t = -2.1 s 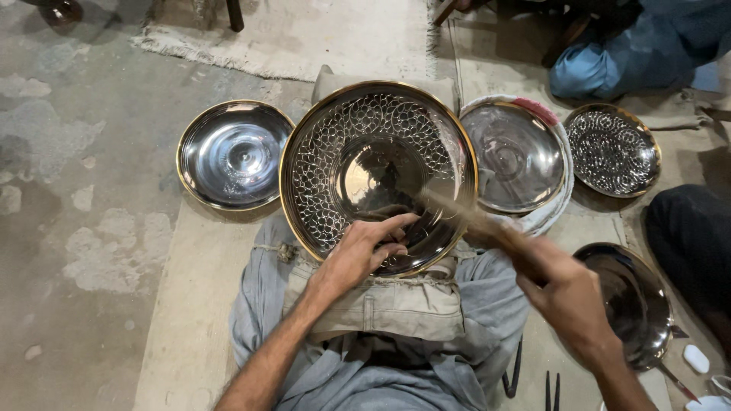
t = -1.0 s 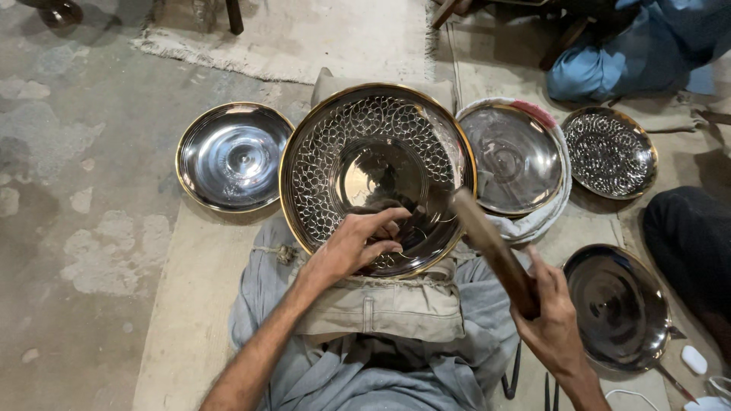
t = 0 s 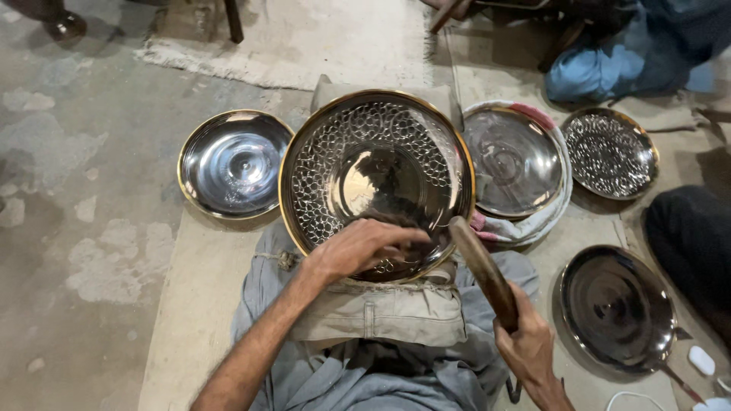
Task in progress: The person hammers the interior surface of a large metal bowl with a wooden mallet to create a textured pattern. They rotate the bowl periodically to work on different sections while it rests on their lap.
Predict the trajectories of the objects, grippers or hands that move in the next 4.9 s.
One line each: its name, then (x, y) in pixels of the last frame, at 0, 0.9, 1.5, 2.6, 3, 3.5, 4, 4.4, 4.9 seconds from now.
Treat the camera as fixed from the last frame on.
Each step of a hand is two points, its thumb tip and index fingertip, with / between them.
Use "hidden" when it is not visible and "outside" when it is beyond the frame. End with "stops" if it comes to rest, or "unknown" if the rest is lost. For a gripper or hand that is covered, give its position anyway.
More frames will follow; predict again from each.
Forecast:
wooden mallet stick: (487, 276) (518, 268) (472, 230) (438, 184) (428, 185) (434, 182) (440, 181) (456, 182) (462, 188)
small metal chisel: (411, 247) (412, 246) (400, 233) (366, 222) (365, 222) (374, 221) (383, 223) (389, 226) (378, 216)
left hand: (407, 259)/(434, 237) (402, 258)/(426, 232) (396, 250)/(408, 218) (384, 240)/(362, 213) (384, 240)/(363, 213) (388, 238)/(373, 210) (392, 244)/(382, 210) (390, 242)/(388, 209) (382, 233)/(372, 199)
right hand: (498, 318)/(509, 281) (495, 294)/(510, 275) (502, 268)/(505, 236) (482, 223)/(462, 170) (467, 197)/(424, 158) (476, 199)/(440, 162) (493, 215)/(471, 162) (503, 227)/(474, 178) (500, 232)/(499, 186)

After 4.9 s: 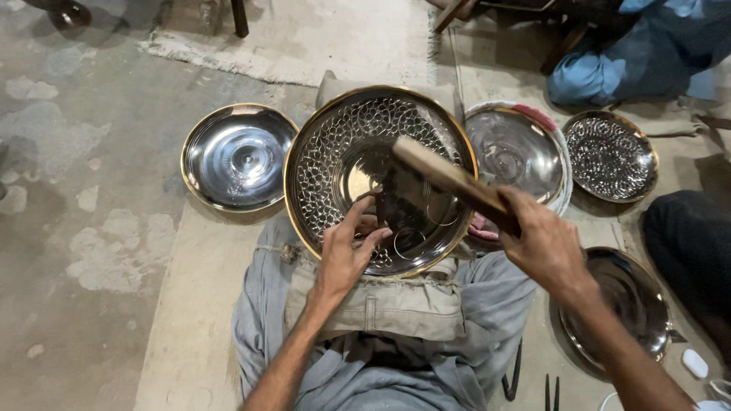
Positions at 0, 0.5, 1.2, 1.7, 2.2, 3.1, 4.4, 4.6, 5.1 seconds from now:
wooden mallet stick: (463, 187) (409, 167) (435, 185) (453, 200) (465, 219) (499, 250) (491, 203) (482, 200) (457, 192)
small metal chisel: (379, 212) (375, 214) (384, 211) (390, 217) (402, 223) (418, 239) (399, 219) (399, 221) (389, 219)
left hand: (383, 229)/(374, 196) (386, 229)/(372, 202) (387, 228)/(382, 199) (394, 235)/(396, 199) (401, 241)/(415, 208) (403, 247)/(435, 228) (396, 238)/(407, 204) (395, 240)/(405, 206) (389, 235)/(394, 202)
right hand: (500, 232)/(499, 186) (462, 197)/(439, 149) (476, 203)/(450, 164) (499, 229)/(479, 185) (500, 260)/(502, 222) (491, 283)/(506, 262) (487, 254)/(505, 212) (497, 247)/(512, 203) (496, 230)/(487, 181)

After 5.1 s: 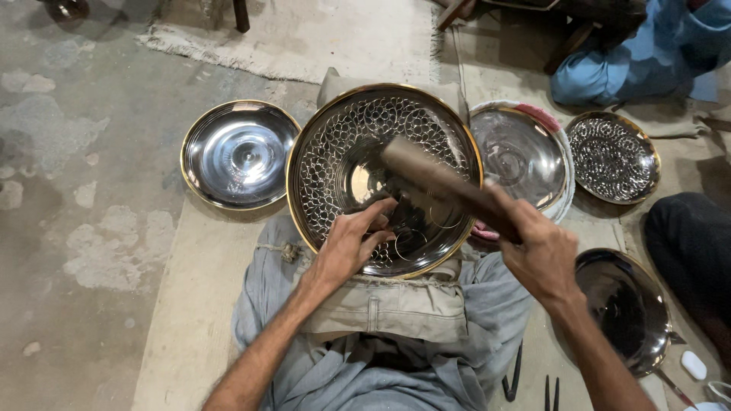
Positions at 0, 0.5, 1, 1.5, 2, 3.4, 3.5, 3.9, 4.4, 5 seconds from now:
wooden mallet stick: (459, 192) (448, 186) (452, 196) (435, 173) (436, 179) (508, 196) (463, 217) (492, 224) (507, 259) (475, 238)
small metal chisel: (391, 218) (388, 218) (386, 209) (376, 206) (378, 207) (410, 221) (410, 224) (415, 220) (425, 236) (421, 231)
left hand: (391, 234)/(396, 201) (387, 235)/(391, 201) (383, 229)/(385, 200) (388, 225)/(374, 191) (388, 224)/(377, 190) (400, 240)/(418, 206) (404, 239)/(424, 207) (403, 237)/(428, 207) (404, 238)/(440, 224) (401, 239)/(428, 218)
right hand: (498, 230)/(490, 181) (489, 221)/(477, 175) (497, 229)/(476, 185) (482, 204)/(460, 157) (464, 198)/(438, 156) (501, 253)/(507, 204) (500, 254)/(504, 214) (495, 273)/(514, 227) (484, 285)/(496, 262) (487, 274)/(499, 250)

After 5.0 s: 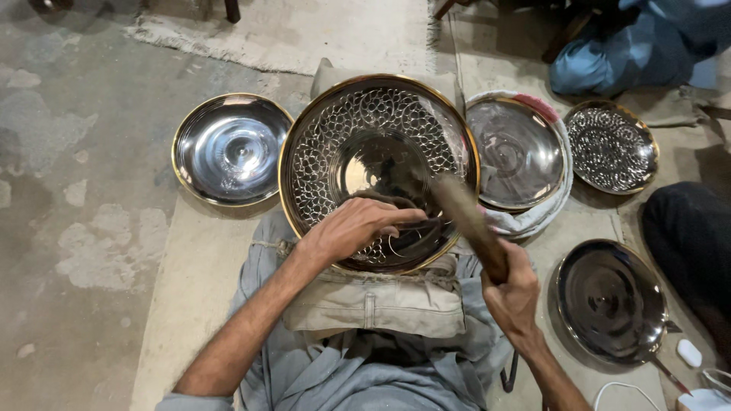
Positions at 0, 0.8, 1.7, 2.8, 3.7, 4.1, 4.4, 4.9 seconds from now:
wooden mallet stick: (473, 231) (464, 198) (453, 160) (441, 171) (456, 161) (439, 158) (419, 136) (433, 148)
small metal chisel: (418, 225) (401, 213) (382, 205) (383, 206) (373, 196) (368, 198) (368, 197) (379, 192)
left hand: (398, 233)/(425, 211) (390, 229)/(412, 195) (381, 225)/(383, 189) (383, 224)/(383, 189) (378, 213)/(370, 181) (382, 215)/(368, 179) (380, 213)/(363, 181) (383, 216)/(373, 181)
right hand: (486, 266)/(497, 242) (492, 237)/(496, 193) (485, 203)/(472, 148) (481, 210)/(467, 149) (496, 211)/(483, 156) (477, 200)/(468, 140) (471, 178)/(455, 121) (485, 186)/(460, 131)

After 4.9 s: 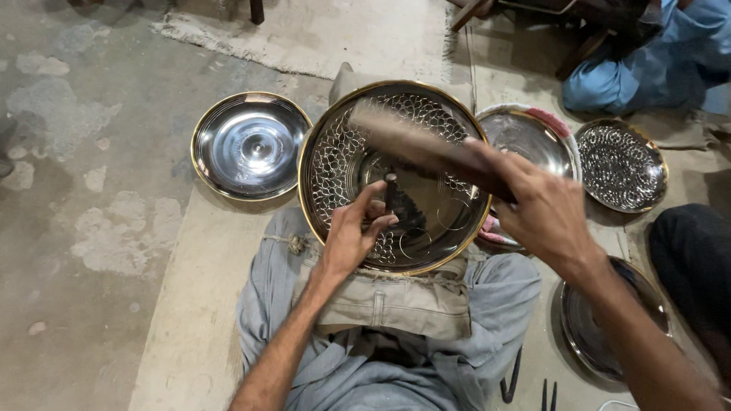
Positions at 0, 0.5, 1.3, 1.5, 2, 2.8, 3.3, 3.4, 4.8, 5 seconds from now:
wooden mallet stick: (445, 155) (493, 180) (479, 213) (472, 204) (466, 187) (464, 170) (484, 185) (484, 188) (574, 254) (582, 262)
small metal chisel: (389, 195) (406, 203) (410, 208) (402, 205) (389, 198) (381, 196) (395, 201) (397, 202) (365, 211) (366, 201)
left hand: (392, 220)/(384, 184) (398, 223)/(409, 188) (396, 228)/(422, 192) (398, 221)/(409, 188) (387, 216)/(387, 181) (388, 218)/(377, 182) (386, 219)/(396, 186) (387, 221)/(398, 186) (371, 234)/(359, 197) (374, 227)/(363, 191)
right hand: (495, 195)/(474, 140) (510, 227)/(512, 178) (507, 241)/(507, 199) (511, 235)/(501, 188) (505, 211)/(475, 161) (503, 202)/(475, 154) (519, 216)/(503, 170) (520, 219)/(506, 172) (478, 279)/(496, 265) (484, 281)/(501, 267)

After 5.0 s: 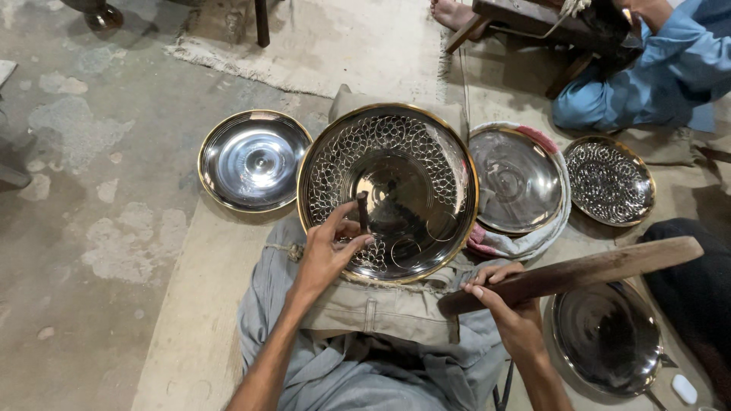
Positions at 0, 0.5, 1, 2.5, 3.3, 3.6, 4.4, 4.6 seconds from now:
wooden mallet stick: (571, 274) (544, 242) (498, 220) (484, 219) (505, 242) (495, 238) (471, 230) (468, 225)
small metal chisel: (363, 213) (400, 211) (415, 214) (413, 218) (401, 211) (413, 214) (413, 224) (411, 222)
left hand: (370, 238)/(360, 204) (402, 232)/(404, 199) (407, 231)/(417, 199) (408, 234)/(420, 203) (394, 229)/(405, 200) (404, 233)/(416, 202) (406, 242)/(426, 211) (405, 237)/(418, 207)
right hand: (477, 292)/(493, 278) (469, 284)/(476, 274) (502, 269)/(519, 229) (519, 258)/(513, 209) (489, 291)/(518, 251) (483, 292)/(504, 262) (492, 266)/(507, 244) (496, 261)/(506, 238)

